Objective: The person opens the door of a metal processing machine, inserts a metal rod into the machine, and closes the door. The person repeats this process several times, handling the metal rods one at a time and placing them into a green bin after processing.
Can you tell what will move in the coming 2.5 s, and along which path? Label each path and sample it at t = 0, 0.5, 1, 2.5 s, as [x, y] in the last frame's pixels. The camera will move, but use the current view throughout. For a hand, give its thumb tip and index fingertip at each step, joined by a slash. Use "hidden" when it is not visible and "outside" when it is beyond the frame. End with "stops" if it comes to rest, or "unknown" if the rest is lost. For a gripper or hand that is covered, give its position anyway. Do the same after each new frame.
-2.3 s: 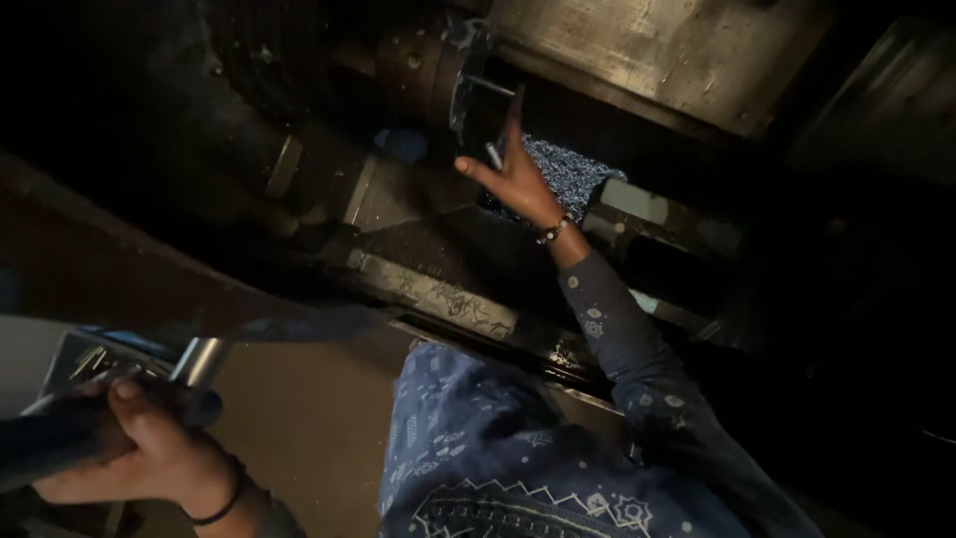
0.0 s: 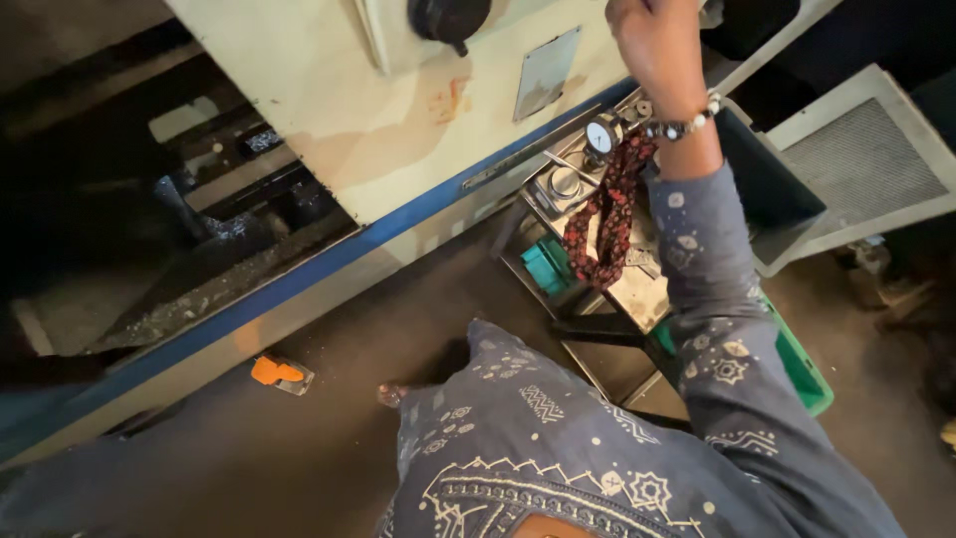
machined steel rod: hidden [609, 1] [573, 124] [529, 226]
right hand: [614, 1]/[602, 7] outside [592, 117]/[544, 99] [541, 237]/[550, 205]

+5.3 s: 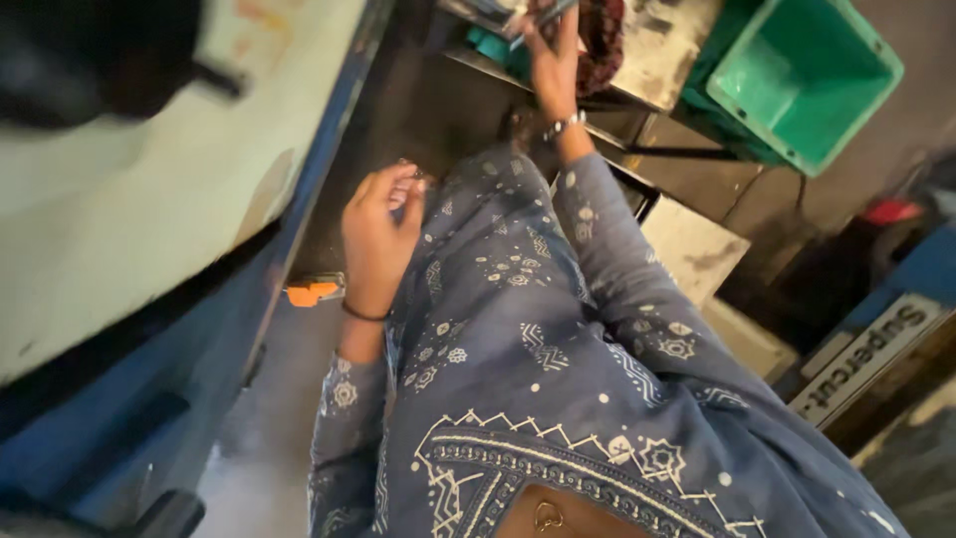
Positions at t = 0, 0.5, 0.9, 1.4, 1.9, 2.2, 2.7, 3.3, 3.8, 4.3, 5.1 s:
machined steel rod: [547, 15] [708, 30] [692, 26] [696, 42] [678, 50] [744, 18] [695, 40] [711, 49] [699, 66] [735, 68] [773, 42]
dark rounded snap gauge: hidden hidden [684, 17] [699, 37] [696, 34] [660, 29] [658, 35] [655, 43] [655, 43] [655, 43] [661, 53]
square metal snap gauge: hidden outside outside outside outside outside [690, 12] [710, 51] [700, 73] [704, 84] outside
left hand: [424, 183]/[416, 168] [678, 19]/outside [646, 55]/outside [655, 91]/[662, 45] [665, 85]/[667, 43] [617, 77]/[624, 21] [645, 36]/outside [705, 23]/[703, 39] [701, 48]/[706, 62] [712, 51]/[712, 62] [651, 67]/[671, 25]
right hand: outside [720, 5]/[679, 30] [692, 8]/[674, 21] [699, 40]/[685, 64] [669, 48]/[655, 62] [733, 13]/[726, 39] [696, 37]/[687, 56] [715, 52]/[700, 74] [708, 86]/[690, 94] [735, 74]/[727, 90] [780, 13]/[783, 25]

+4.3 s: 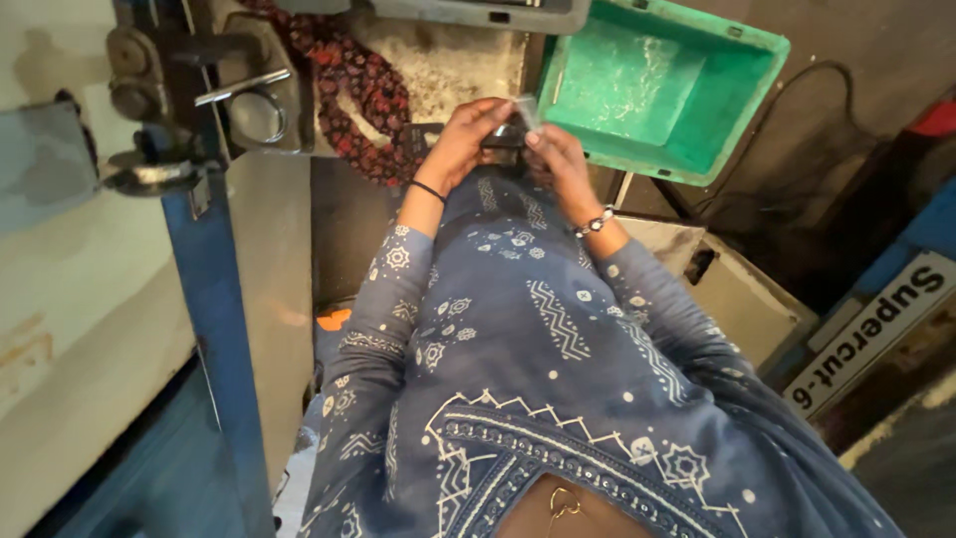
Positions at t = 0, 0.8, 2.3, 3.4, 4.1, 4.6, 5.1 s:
machined steel rod: [529, 118] [576, 67] hidden hidden hidden hidden hidden
square metal snap gauge: [503, 142] [444, 63] hidden hidden hidden hidden hidden
rusty blue sliding machine door: hidden hidden [797, 265] [797, 265] [756, 443] outside outside
left hand: [510, 99]/[525, 101] [432, 152]/[426, 117] [514, 466]/[525, 470] outside unknown
right hand: [529, 126]/[530, 141] [569, 37]/[581, 45] [489, 515]/[501, 504] outside outside outside outside

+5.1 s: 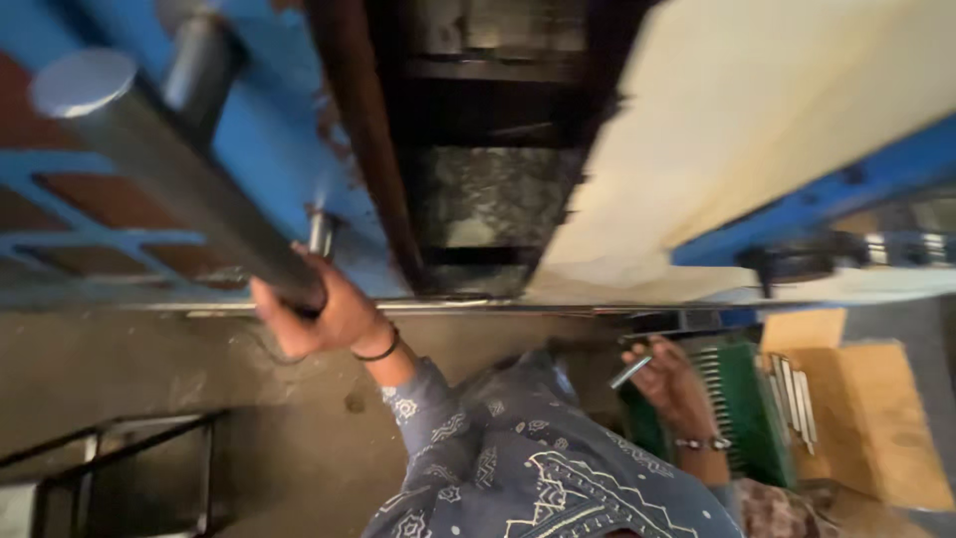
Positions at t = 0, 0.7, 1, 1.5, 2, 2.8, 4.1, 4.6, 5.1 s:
rusty blue sliding machine door: [209, 164] outside outside outside outside outside hidden hidden [233, 263]
plain steel rod: [633, 371] [420, 214] [347, 153] hidden hidden hidden hidden hidden hidden
machined steel rod: hidden hidden hidden hidden hidden [261, 102] [711, 354] [949, 250] [674, 346]
left hand: [290, 250]/[257, 274] [62, 232]/[47, 235] [84, 246]/[64, 246] [113, 293]/[89, 290] [112, 313]/[95, 309] [105, 322]/[80, 324] unknown
right hand: [661, 350]/[656, 342] [430, 193]/[417, 189] [345, 114]/[330, 105] [296, 61]/[268, 68] [310, 65]/[268, 74] [256, 127]/[277, 65] [706, 324]/[696, 318] [931, 237]/outside [673, 350]/[671, 353]

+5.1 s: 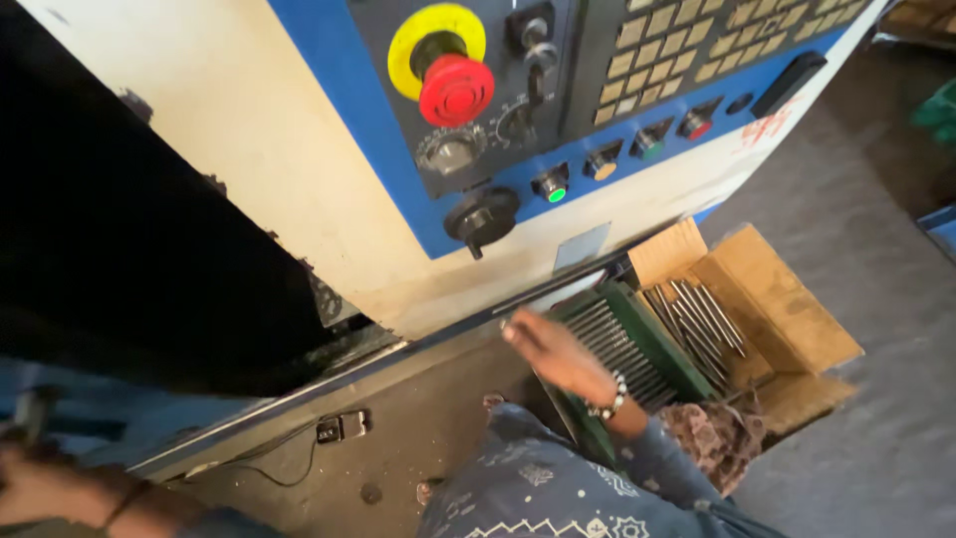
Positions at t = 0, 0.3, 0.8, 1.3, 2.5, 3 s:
rusty blue sliding machine door: [105, 426] [129, 324] [375, 402] stops
machined steel rod: [511, 327] [512, 373] [508, 527] outside hidden hidden
brown patterned cloth: [714, 438] [714, 438] [714, 438] [714, 438] [701, 471] [697, 459]
left hand: [16, 439]/outside [202, 377]/[131, 384] [397, 485]/[397, 460] outside [640, 508]/[657, 484] [634, 509]/[644, 495]
right hand: [507, 332]/[516, 334] [497, 378]/[509, 371] [500, 535]/[511, 522] outside [691, 458]/[696, 440] [652, 509]/[653, 534]

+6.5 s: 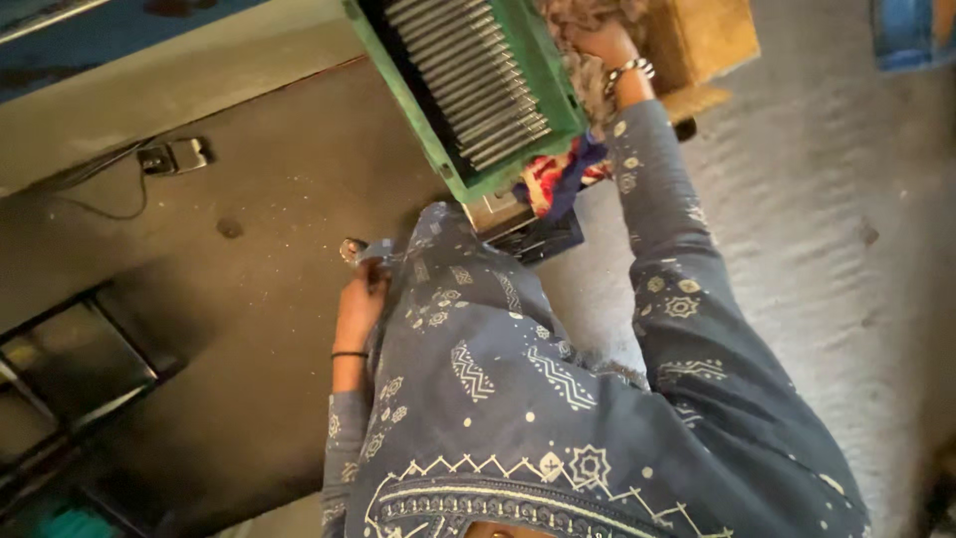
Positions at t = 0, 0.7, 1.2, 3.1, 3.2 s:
machined steel rod: [373, 272] [367, 242] [349, 260] [361, 453] [363, 451]
brown patterned cloth: [590, 37] outside outside [807, 215] [684, 254]
left hand: [394, 264]/[386, 241] [386, 230]/[378, 212] [366, 242]/[340, 212] [370, 427]/[358, 420] [375, 429]/[362, 419]
right hand: outside [578, 8]/[596, 11] [578, 11]/[597, 16] [879, 223]/[822, 170] [790, 255]/[739, 214]

